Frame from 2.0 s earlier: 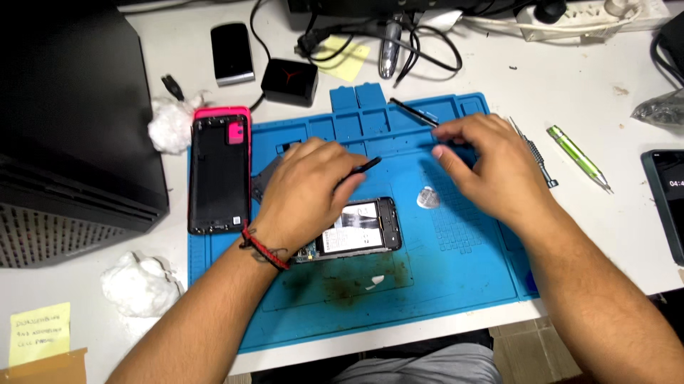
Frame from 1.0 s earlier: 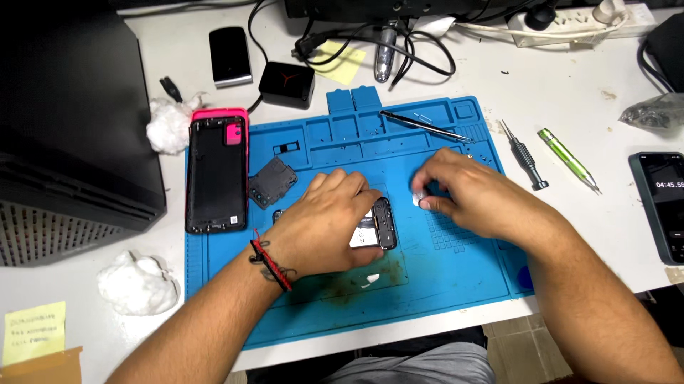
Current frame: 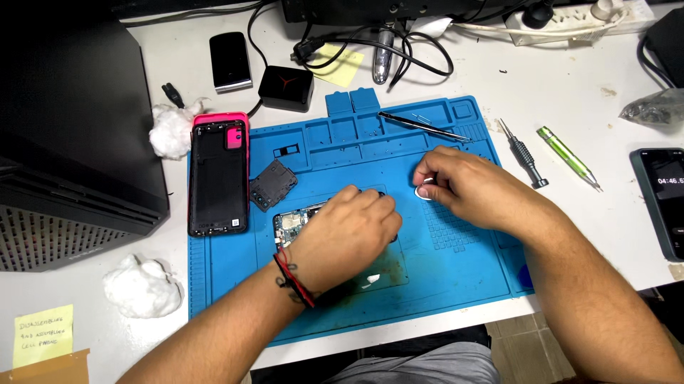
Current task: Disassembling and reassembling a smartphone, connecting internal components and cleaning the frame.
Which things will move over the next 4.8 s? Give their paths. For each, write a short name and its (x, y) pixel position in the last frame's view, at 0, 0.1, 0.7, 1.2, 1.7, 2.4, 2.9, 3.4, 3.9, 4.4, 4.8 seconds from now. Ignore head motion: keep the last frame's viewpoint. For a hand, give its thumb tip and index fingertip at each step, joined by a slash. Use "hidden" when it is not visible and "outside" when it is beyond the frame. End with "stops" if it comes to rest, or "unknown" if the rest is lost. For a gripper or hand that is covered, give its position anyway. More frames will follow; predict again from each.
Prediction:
white plastic pry pick: (423, 192) (425, 192) (424, 194) (408, 215) (389, 240) hidden hidden hidden hidden hidden hidden
left hand: (389, 224)/(384, 227) (387, 206)/(383, 208) (371, 148)/(371, 152) (381, 254)/(378, 207) (380, 259)/(377, 214) (378, 260)/(382, 209) (379, 261)/(385, 213) (376, 260)/(383, 214) (376, 261)/(382, 215) (375, 260)/(381, 214) (379, 261)/(381, 209)
right hand: (422, 191)/(424, 186) (422, 192)/(425, 185) (422, 198)/(427, 193) (405, 234)/(401, 237) (398, 241)/(393, 241) (396, 255)/(404, 259) (407, 244)/(390, 239) (404, 247)/(397, 253) (394, 247)/(390, 239) (391, 246)/(394, 249) (397, 247)/(400, 254)

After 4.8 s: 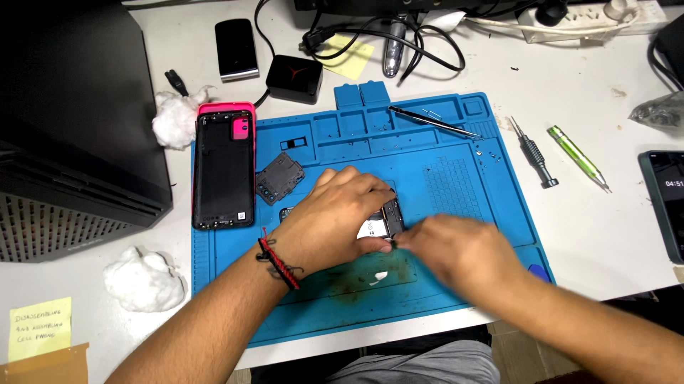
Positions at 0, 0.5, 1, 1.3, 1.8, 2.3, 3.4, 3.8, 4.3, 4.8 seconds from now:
white plastic pry pick: hidden (408, 219) (407, 220) (408, 217) (409, 213) (391, 189) (385, 189) (382, 192) (378, 193) (383, 189)
left hand: (387, 256)/(390, 203) (390, 247)/(387, 200) (389, 247)/(388, 200) (388, 248)/(388, 198) (387, 249)/(391, 180) (379, 260)/(376, 180) (381, 259)/(364, 202) stops
right hand: (406, 242)/(410, 250) (416, 224)/(411, 212) (412, 222)/(410, 216) (411, 219)/(402, 204) (416, 217)/(412, 204) (395, 179)/(389, 179) (383, 182)/(382, 184) (382, 184)/(383, 187) (382, 187)/(385, 192) (379, 179)/(381, 185)

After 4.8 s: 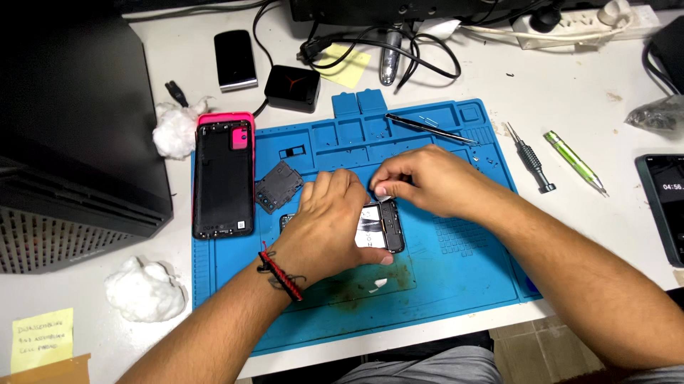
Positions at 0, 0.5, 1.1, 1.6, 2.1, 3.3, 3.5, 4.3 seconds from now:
white plastic pry pick: (383, 196) (402, 248) (391, 250) (391, 250) (392, 252) (390, 252) (394, 248) (395, 248)
right hand: (379, 187)/(381, 193) (415, 249)/(407, 244) (406, 253)/(401, 252) (410, 248)/(410, 253) (405, 264)/(403, 262) (404, 260)/(400, 258) (414, 250)/(397, 243) (406, 245)/(404, 245)

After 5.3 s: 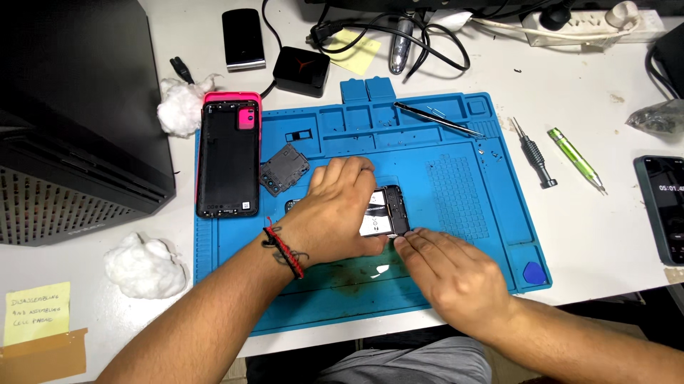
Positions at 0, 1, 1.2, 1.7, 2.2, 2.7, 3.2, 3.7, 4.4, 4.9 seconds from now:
right hand: (412, 253)/(400, 242) (409, 230)/(408, 231) (407, 232)/(406, 234) (403, 232)/(408, 243) (411, 242)/(399, 239) (399, 241)/(410, 249) (401, 241)/(411, 248) (415, 230)/(414, 230) (407, 233)/(410, 240) (405, 253)/(404, 250)

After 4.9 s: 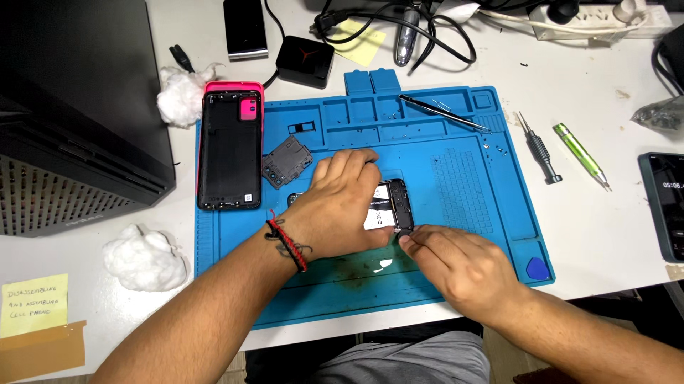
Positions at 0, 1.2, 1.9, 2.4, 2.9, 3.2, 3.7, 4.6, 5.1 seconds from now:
white plastic pry pick: (400, 236) hidden hidden (397, 230) (398, 235) (396, 212) (392, 176) (384, 175) (384, 174)
left hand: (389, 234)/(377, 185) (393, 242)/(393, 190) (392, 241)/(396, 181) (391, 242)/(394, 185) (393, 243)/(397, 171) (385, 243)/(381, 185) (385, 243)/(378, 185) (384, 246)/(373, 187) (386, 246)/(369, 191)
right hand: (410, 247)/(408, 244) (405, 237)/(413, 244) (408, 227)/(410, 231) (409, 233)/(415, 242) (409, 239)/(407, 238) (426, 174)/(422, 174) (401, 167)/(395, 169) (385, 170)/(391, 175) (393, 174)/(398, 184)

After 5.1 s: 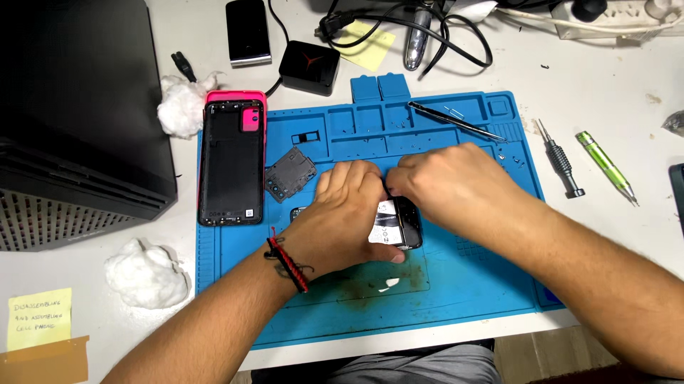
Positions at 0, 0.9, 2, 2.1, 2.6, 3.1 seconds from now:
white plastic pry pick: (393, 188) (393, 186) (428, 211) stops
left hand: (394, 262)/(377, 204) (390, 262)/(379, 193) (408, 253)/(400, 196) (411, 253)/(401, 194) (416, 250)/(405, 193) (422, 255)/(404, 196)
right hand: (403, 187)/(408, 197) (395, 185)/(405, 186) (427, 210)/(423, 209) stops

